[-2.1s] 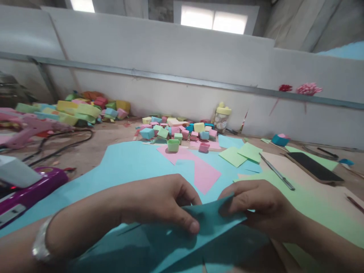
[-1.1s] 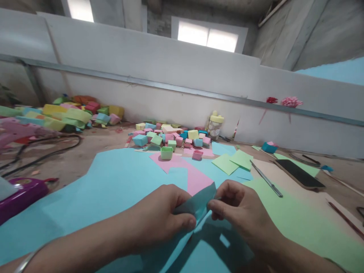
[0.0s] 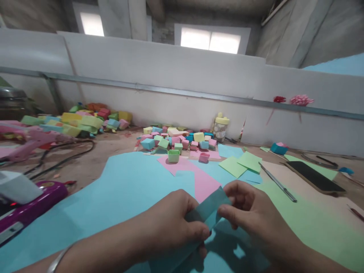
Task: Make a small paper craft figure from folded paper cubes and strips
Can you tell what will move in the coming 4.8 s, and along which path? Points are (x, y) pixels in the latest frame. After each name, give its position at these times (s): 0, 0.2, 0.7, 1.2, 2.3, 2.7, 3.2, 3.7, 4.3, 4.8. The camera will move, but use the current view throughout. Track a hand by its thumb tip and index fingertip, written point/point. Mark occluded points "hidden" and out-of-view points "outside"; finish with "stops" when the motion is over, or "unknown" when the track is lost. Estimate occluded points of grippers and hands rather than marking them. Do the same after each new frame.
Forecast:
small blue folded paper strip: (196, 221) (195, 220) (198, 221) (200, 225) (193, 225) (193, 228) (193, 226) (197, 224) (199, 222) (200, 223)
left hand: (209, 235)/(210, 251) (206, 236)/(208, 253) (202, 239)/(204, 257) (192, 240)/(194, 257) (177, 232)/(174, 240) (176, 232)/(171, 237) (174, 233)/(168, 236) (171, 233)/(167, 239) outside outside/(198, 247)
right hand: (218, 210)/(221, 198) (219, 211)/(222, 211) (223, 216)/(221, 221) (226, 220)/(222, 216) (230, 236)/(233, 251) (217, 243)/(211, 241) outside/(215, 252) (234, 246)/(244, 260) (236, 255)/outside (239, 261)/outside

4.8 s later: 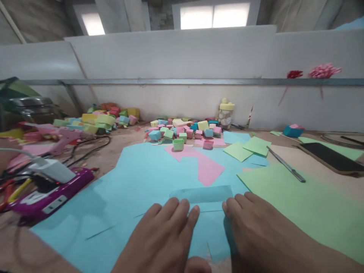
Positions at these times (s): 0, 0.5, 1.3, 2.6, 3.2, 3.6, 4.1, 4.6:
small blue folded paper strip: (201, 199) (200, 200) (207, 200) (205, 204) (207, 205) (204, 204) (208, 206) (209, 203)
left hand: (201, 260)/(200, 217) (167, 226)/(171, 215) (195, 199)/(200, 202) (185, 207)/(185, 217) (192, 216)/(188, 222) (180, 216)/(175, 230) (188, 201)/(194, 198) (187, 204)/(197, 201)
right hand: (236, 229)/(240, 240) (234, 227)/(241, 241) (223, 191)/(220, 199) (229, 204)/(227, 212) (226, 208)/(227, 218) (233, 216)/(237, 228) (241, 209)/(236, 214) (233, 197)/(224, 203)

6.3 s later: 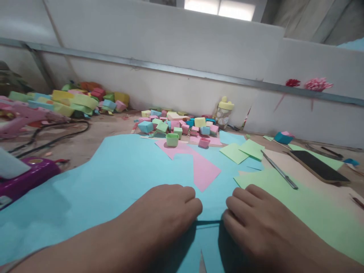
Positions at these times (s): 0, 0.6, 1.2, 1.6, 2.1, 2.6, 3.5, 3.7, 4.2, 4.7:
small blue folded paper strip: (210, 215) (209, 217) (203, 207) (206, 197) (203, 194) (203, 197) (205, 198) (207, 197) (211, 196) (209, 192)
left hand: (194, 220)/(196, 218) (191, 221)/(188, 238) (183, 203)/(191, 209) (185, 202)/(189, 212) (183, 203)/(182, 205) (181, 202)/(192, 203) (193, 204)/(189, 215) (191, 211)/(189, 224) (181, 196)/(176, 214) (189, 192)/(188, 205)
right hand: (235, 218)/(240, 235) (231, 217)/(238, 236) (228, 201)/(224, 213) (234, 189)/(230, 202) (236, 188)/(230, 200) (233, 191)/(225, 201) (226, 201)/(216, 206) (219, 210)/(220, 228) (249, 190)/(249, 204) (234, 196)/(229, 205)

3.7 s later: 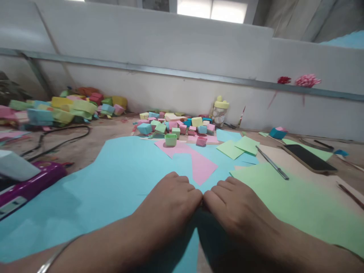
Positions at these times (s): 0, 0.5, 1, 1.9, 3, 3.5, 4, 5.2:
small blue folded paper strip: (204, 189) (208, 187) (206, 184) (213, 153) (200, 166) (187, 153) (153, 128) (160, 130)
left hand: (191, 202)/(189, 213) (181, 189)/(176, 205) (188, 186)/(187, 197) (173, 146)/(174, 155) (214, 175)/(211, 182) (205, 159)/(209, 164) (172, 135)/(170, 138) (173, 137)/(174, 142)
right hand: (214, 199)/(217, 215) (242, 181)/(242, 193) (228, 186)/(225, 195) (229, 167)/(230, 179) (209, 186)/(213, 182) (225, 177)/(217, 155) (235, 165)/(225, 163) (219, 221)/(213, 222)

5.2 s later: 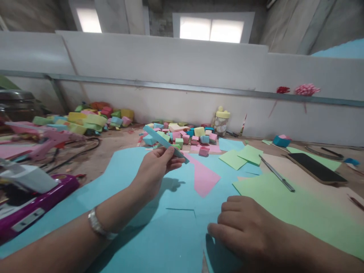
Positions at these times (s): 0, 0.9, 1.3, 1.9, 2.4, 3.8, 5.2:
small blue folded paper strip: (165, 143) (208, 194) (207, 196) (210, 203) (212, 192) (227, 159) (203, 184)
left hand: (177, 150)/(178, 154) (209, 182)/(205, 193) (206, 182)/(202, 185) (209, 192)/(207, 194) (202, 174)/(206, 181) (197, 183)/(199, 177) (216, 206)/(211, 202)
right hand: (222, 236)/(216, 237) (227, 234)/(217, 233) (229, 235)/(217, 233) (225, 224)/(220, 230) (221, 210)/(223, 220) (240, 186)/(229, 178) (219, 219)/(219, 222)

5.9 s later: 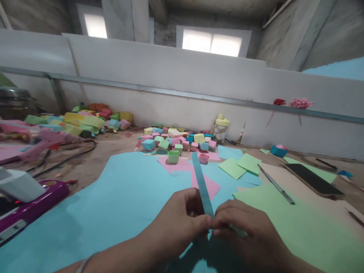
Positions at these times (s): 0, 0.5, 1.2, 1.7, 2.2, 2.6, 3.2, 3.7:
small blue folded paper strip: (204, 190) (206, 188) (204, 182) (200, 191) (204, 187) (209, 185) (221, 178) (216, 179)
left hand: (216, 225)/(210, 214) (213, 220)/(211, 218) (214, 220)/(208, 214) (213, 229)/(217, 214) (211, 230)/(219, 219) (221, 230)/(217, 222) stops
right hand: (217, 229)/(218, 237) (219, 225)/(225, 227) (219, 222)/(220, 232) (218, 227)/(219, 235) (220, 225)/(225, 229) (221, 230)/(223, 213) (218, 220)/(224, 220) (224, 216)/(220, 214)

